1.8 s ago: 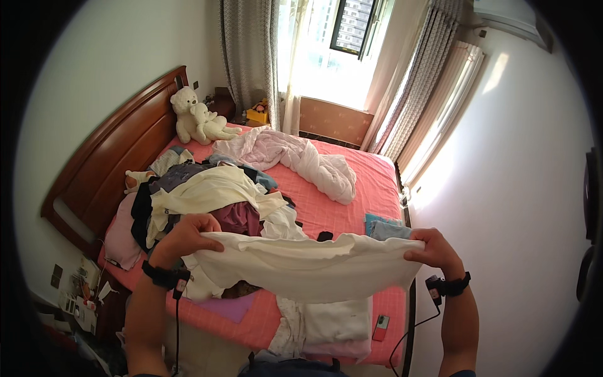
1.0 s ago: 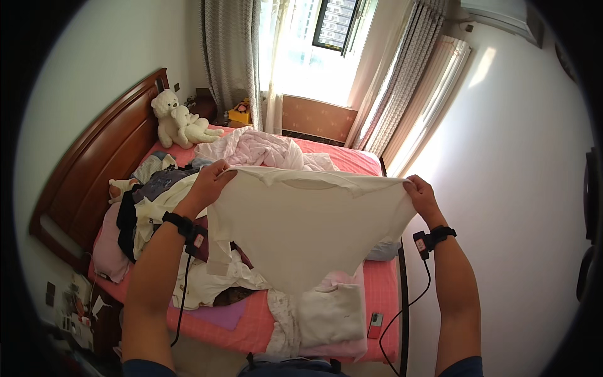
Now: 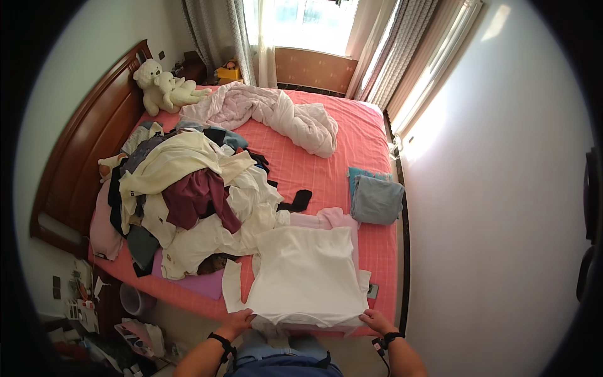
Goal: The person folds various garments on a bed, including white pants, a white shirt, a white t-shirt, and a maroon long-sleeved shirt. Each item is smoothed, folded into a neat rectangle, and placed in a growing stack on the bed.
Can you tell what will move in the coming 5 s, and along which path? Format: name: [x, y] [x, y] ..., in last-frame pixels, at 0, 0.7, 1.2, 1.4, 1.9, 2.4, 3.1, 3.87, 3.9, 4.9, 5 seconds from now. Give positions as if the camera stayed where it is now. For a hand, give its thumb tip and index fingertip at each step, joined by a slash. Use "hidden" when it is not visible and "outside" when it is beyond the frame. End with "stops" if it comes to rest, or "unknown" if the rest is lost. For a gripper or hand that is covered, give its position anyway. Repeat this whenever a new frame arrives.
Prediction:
white long-sleeved shirt: [306, 275] [306, 284] [310, 280] [312, 278] [299, 273] [311, 283] [313, 281] [322, 286] [323, 285] [322, 276] [322, 274]
left hand: [256, 317]/[252, 316] [260, 350]/[260, 349] [265, 333]/[260, 331] [234, 303]/[231, 307] [255, 323]/[252, 319] [261, 250]/[257, 255] [273, 229]/[272, 230] [293, 344]/[282, 331] [294, 345]/[283, 332] [296, 339]/[291, 338] [294, 331]/[292, 332]
right hand: [360, 316]/[361, 317] [351, 341]/[354, 338] [299, 349]/[304, 346] [281, 348]/[286, 346] [249, 333]/[250, 323] [308, 351]/[307, 344] [322, 361]/[325, 354] [346, 330]/[352, 322] [347, 330]/[353, 322] [316, 276]/[324, 276] [318, 279]/[323, 281]

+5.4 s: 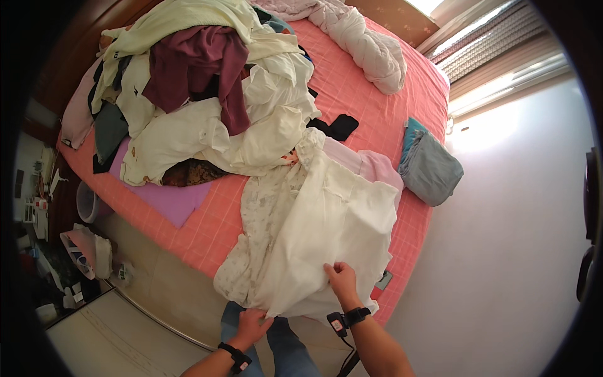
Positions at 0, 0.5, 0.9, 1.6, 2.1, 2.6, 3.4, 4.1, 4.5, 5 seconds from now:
white long-sleeved shirt: [328, 236] [318, 238] [325, 238] [333, 237] [326, 238] [311, 235] stops
left hand: [272, 321]/[266, 317] [325, 278]/[321, 271] [344, 310]/[343, 303] [328, 300]/[318, 287] [318, 312]/[316, 311] [295, 309]/[292, 300] [316, 319]/[315, 314] [319, 320]/[317, 315] [323, 318]/[322, 311] [308, 302]/[308, 300]
right hand: [326, 264]/[329, 271] [365, 312]/[361, 314] [367, 322]/[364, 314] [380, 264]/[382, 265] [385, 214]/[385, 219] [335, 256]/[341, 246] [378, 295]/[368, 281] [337, 239]/[342, 233] [327, 207]/[327, 211] [356, 202]/[352, 203]

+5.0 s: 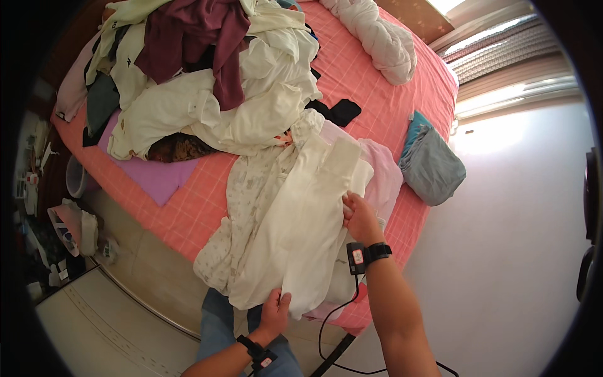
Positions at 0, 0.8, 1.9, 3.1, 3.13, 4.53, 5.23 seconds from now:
white long-sleeved shirt: [301, 226] [301, 226] [311, 221] [306, 258] [306, 259] [343, 134] [361, 106]
left hand: [290, 295]/[290, 293] [249, 291]/[238, 275] [275, 214]/[262, 203] [281, 280]/[278, 262] [281, 282]/[278, 263] [316, 113]/[323, 91] [259, 228]/[244, 213]
right hand: [350, 192]/[345, 193] [306, 302]/[307, 301] [355, 246]/[345, 244] [319, 288]/[319, 273] [320, 288]/[321, 273] [374, 137]/[375, 126] [361, 263]/[369, 258]

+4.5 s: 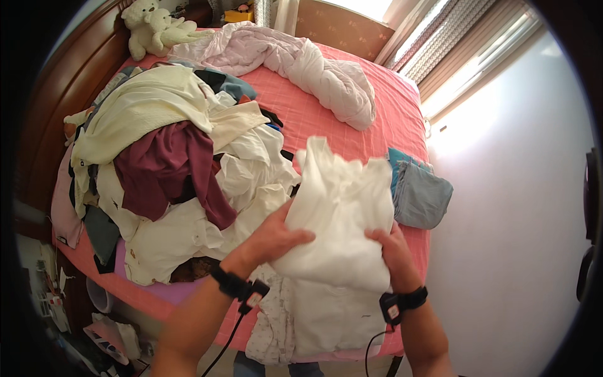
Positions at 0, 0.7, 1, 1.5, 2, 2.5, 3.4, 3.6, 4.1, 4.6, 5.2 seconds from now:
white long-sleeved shirt: [337, 219] [343, 166] stops
folded off-white sweatshirt: [337, 319] [337, 319] [331, 310] [355, 311] [362, 316] [383, 323] [418, 264] stops
pink garment: [339, 355] [339, 355] [339, 355] [339, 355] [339, 355] [339, 355] [339, 355] [370, 271] [348, 279] [337, 278] [336, 270]
left hand: [312, 236]/[309, 202] [293, 313]/[276, 303] [296, 334]/[284, 327] [327, 340]/[323, 331] [326, 340]/[319, 339] [354, 350]/[351, 341] [323, 300]/[315, 295] [318, 302]/[313, 302] [323, 302]/[318, 299] [316, 305]/[313, 299] [122, 181]/[113, 165]
right hand: [366, 233]/[364, 214] [385, 308]/[392, 299] [368, 322]/[374, 317] [387, 324]/[383, 314] [395, 329]/[388, 324] [408, 333]/[405, 324] [390, 282]/[396, 274] [354, 256]/[361, 255] [358, 239]/[367, 239] [359, 238]/[364, 239] [341, 237]/[347, 238]

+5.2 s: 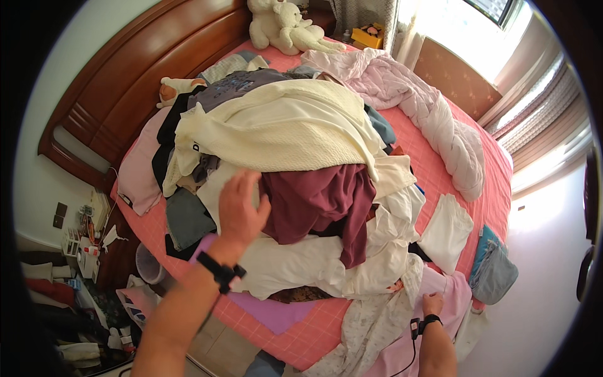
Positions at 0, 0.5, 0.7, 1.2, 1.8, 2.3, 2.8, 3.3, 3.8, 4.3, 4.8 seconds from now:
cream shirt with black lettering: [278, 127] [273, 175] [257, 209] [249, 235] [327, 339] [378, 364] [413, 370] outside [428, 353] [422, 348] [424, 345]
left hand: [268, 198]/[264, 178] [271, 260]/[271, 252] [276, 276]/[271, 273] [263, 269]/[267, 275] [266, 327]/[275, 313] outside outside/[365, 370] outside outside [357, 345]/[346, 334] [352, 361]/[353, 356]
right hand: [427, 296]/[431, 297] [356, 234]/[357, 218] [304, 216]/[302, 172] [314, 212]/[317, 210] outside outside outside/[441, 368] unknown

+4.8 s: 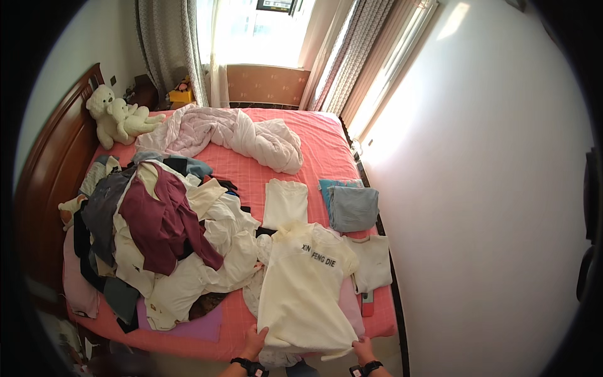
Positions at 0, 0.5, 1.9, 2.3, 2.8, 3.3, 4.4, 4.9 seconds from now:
cream shirt with black lettering: [306, 287] [315, 275] [355, 249] [379, 204] [340, 279] [316, 296] [309, 281] [313, 275]
left hand: [266, 328]/[266, 326] [308, 347]/[298, 332] [262, 175]/[237, 168] [208, 171]/[194, 169] [266, 334]/[262, 333] outside [259, 230]/[254, 227] [268, 231]/[259, 224]
right hand: [352, 342]/[355, 336] [314, 317]/[307, 318] [442, 164]/[434, 161] [453, 187]/[443, 189] [387, 295]/[381, 295] [362, 349]/[359, 350] [359, 255]/[353, 256] [379, 249]/[379, 245]

